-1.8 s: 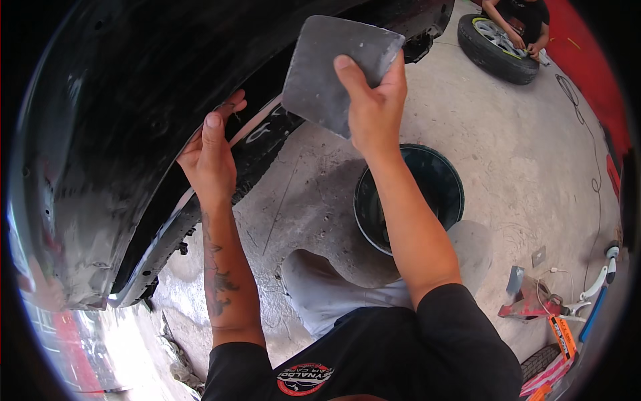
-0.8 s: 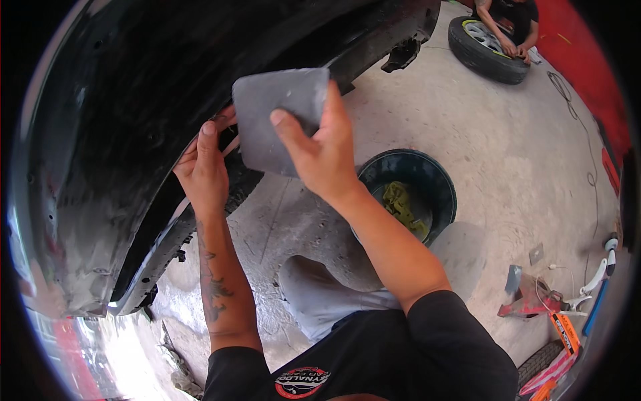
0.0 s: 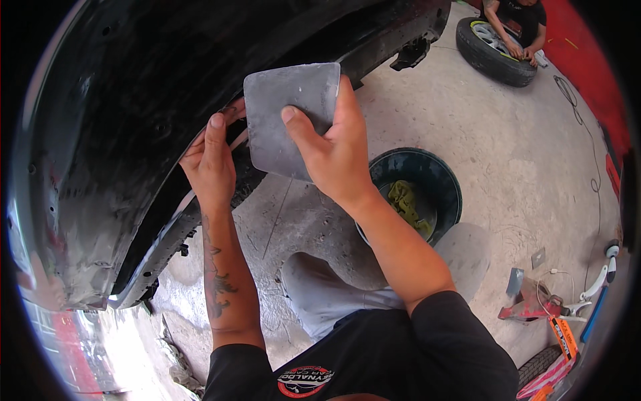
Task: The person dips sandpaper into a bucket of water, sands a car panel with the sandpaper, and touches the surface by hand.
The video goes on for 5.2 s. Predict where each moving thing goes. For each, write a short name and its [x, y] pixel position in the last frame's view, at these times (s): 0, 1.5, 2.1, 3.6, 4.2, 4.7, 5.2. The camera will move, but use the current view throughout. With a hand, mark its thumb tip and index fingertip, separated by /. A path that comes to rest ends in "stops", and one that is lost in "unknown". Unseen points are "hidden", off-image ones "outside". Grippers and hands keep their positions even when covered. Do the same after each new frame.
gray square sandpaper sheet: [291, 117] [338, 184] [410, 156] [388, 45] [360, 51] [378, 47] [364, 47]
left hand: [216, 118]/[228, 105] [277, 156]/[286, 146] [302, 20]/[318, 33] [250, 70]/[275, 57] [254, 69]/[277, 55] [259, 70]/[278, 54] [264, 72]/[276, 53]
right hand: [281, 112]/[303, 86] [347, 180]/[347, 149] [412, 144]/[414, 130] [393, 32]/[398, 23] [371, 36]/[378, 21] [381, 32]/[388, 19] [373, 33]/[378, 18]

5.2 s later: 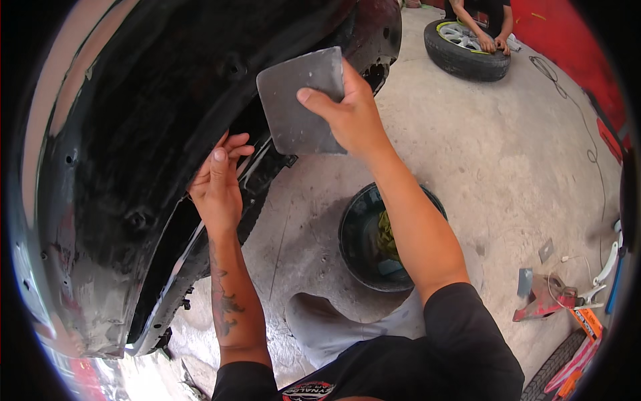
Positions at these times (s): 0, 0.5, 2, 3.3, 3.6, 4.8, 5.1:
gray square sandpaper sheet: [303, 101] [299, 103] [297, 116] [252, 178] [241, 191] [373, 200] [269, 193]
left hand: [216, 148]/[226, 125] [225, 148]/[226, 124] [228, 145]/[233, 122] [189, 186]/[201, 173] [191, 185]/[202, 173] [183, 198]/[192, 190] [181, 205]/[194, 196]
right hand: [307, 86]/[313, 65] [304, 86]/[310, 65] [290, 110]/[295, 83] [243, 172]/[253, 145] [240, 173]/[249, 145] [377, 187]/[375, 172] [270, 184]/[269, 156]

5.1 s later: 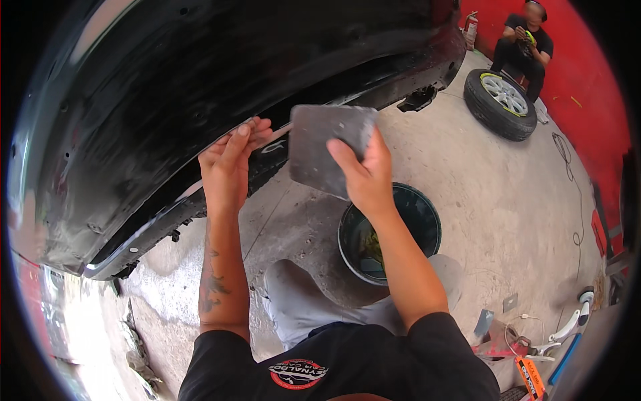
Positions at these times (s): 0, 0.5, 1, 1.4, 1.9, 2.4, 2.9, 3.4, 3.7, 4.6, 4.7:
gray square sandpaper sheet: [330, 147] [297, 137] [287, 133] [304, 125] [301, 126] [276, 132] [264, 129] [261, 124] [252, 128] [413, 218] [408, 217]
left hand: [239, 125]/[253, 123] [224, 132]/[240, 125] [227, 132]/[239, 125] [227, 133]/[239, 125] [227, 133]/[239, 127] [210, 133]/[228, 128] [218, 123]/[228, 123] [213, 129]/[223, 127] [214, 129]/[228, 126] [199, 145]/[218, 138] [190, 150]/[209, 139]
right hand: [336, 140]/[342, 117] [304, 120]/[312, 103] [295, 117]/[305, 101] [305, 114]/[315, 98] [301, 116]/[311, 100] [282, 122]/[294, 111] [273, 123]/[287, 114] [270, 117]/[283, 110] [258, 132]/[272, 119] [421, 204]/[420, 195] [418, 203]/[416, 195]

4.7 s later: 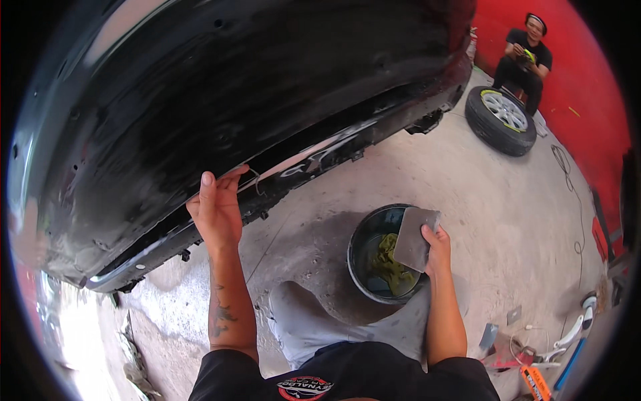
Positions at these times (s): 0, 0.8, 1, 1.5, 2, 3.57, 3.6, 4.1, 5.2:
gray square sandpaper sheet: [416, 238] [409, 236] [402, 237] [391, 243] [440, 351] [404, 357] [410, 354] [431, 361] [329, 289]
left hand: [206, 171]/[225, 161] [228, 155]/[244, 151] [231, 157]/[244, 155] [232, 158]/[235, 145] [236, 166]/[245, 152] [352, 258]/[356, 271] [351, 257]/[355, 270] [285, 221]/[298, 216] [163, 173]/[196, 157]
right hand: [425, 224]/[423, 215] [415, 225]/[415, 216] [405, 227]/[405, 217] [397, 238]/[401, 223] [391, 320]/[356, 294] [352, 372]/[354, 377] [366, 368]/[367, 375] [430, 329]/[424, 338] [332, 286]/[333, 273]

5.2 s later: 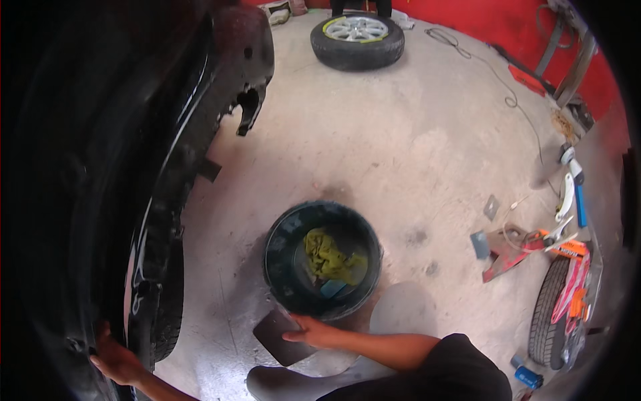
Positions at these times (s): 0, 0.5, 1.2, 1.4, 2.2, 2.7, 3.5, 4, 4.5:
gray square sandpaper sheet: [283, 336] [271, 307] [127, 312] [126, 323] [123, 336] [130, 357] [130, 368] [134, 365] [132, 374]
left hand: [92, 356]/[96, 327] [106, 318]/[105, 299] [126, 336]/[100, 310] [124, 337]/[95, 310] [123, 346]/[93, 314] [122, 380]/[102, 353] [127, 375]/[104, 345] [127, 377]/[101, 344] [126, 376]/[106, 348]
right hand: [281, 334]/[277, 318] [267, 306]/[264, 288] [124, 316]/[111, 278] [123, 322]/[111, 289] [120, 335]/[107, 303] [123, 351]/[111, 328] [124, 363]/[113, 342] [126, 363]/[115, 338] [128, 375]/[113, 350]

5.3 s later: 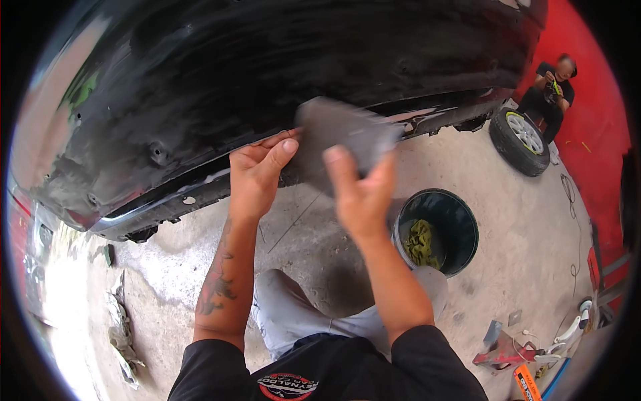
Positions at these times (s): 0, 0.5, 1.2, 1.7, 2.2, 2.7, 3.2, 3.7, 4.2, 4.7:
gray square sandpaper sheet: [344, 146] [345, 151] [254, 188] [214, 198] [186, 206] [162, 216] [184, 197] [137, 215] [131, 228] [173, 204]
left hand: [291, 138]/[299, 124] [257, 156]/[268, 144] [219, 175]/[229, 156] [163, 192]/[174, 183] [148, 190]/[167, 189] [131, 198]/[146, 199] [109, 203]/[119, 185] [106, 206]/[111, 184] [105, 204]/[114, 188] [105, 209]/[109, 185]
right hand: [335, 148]/[351, 131] [310, 161]/[325, 139] [256, 185]/[269, 166] [216, 196]/[229, 179] [188, 201]/[198, 183] [169, 208]/[177, 198] [178, 202]/[192, 173] [143, 218]/[137, 192] [137, 232]/[133, 212] [177, 210]/[175, 184]

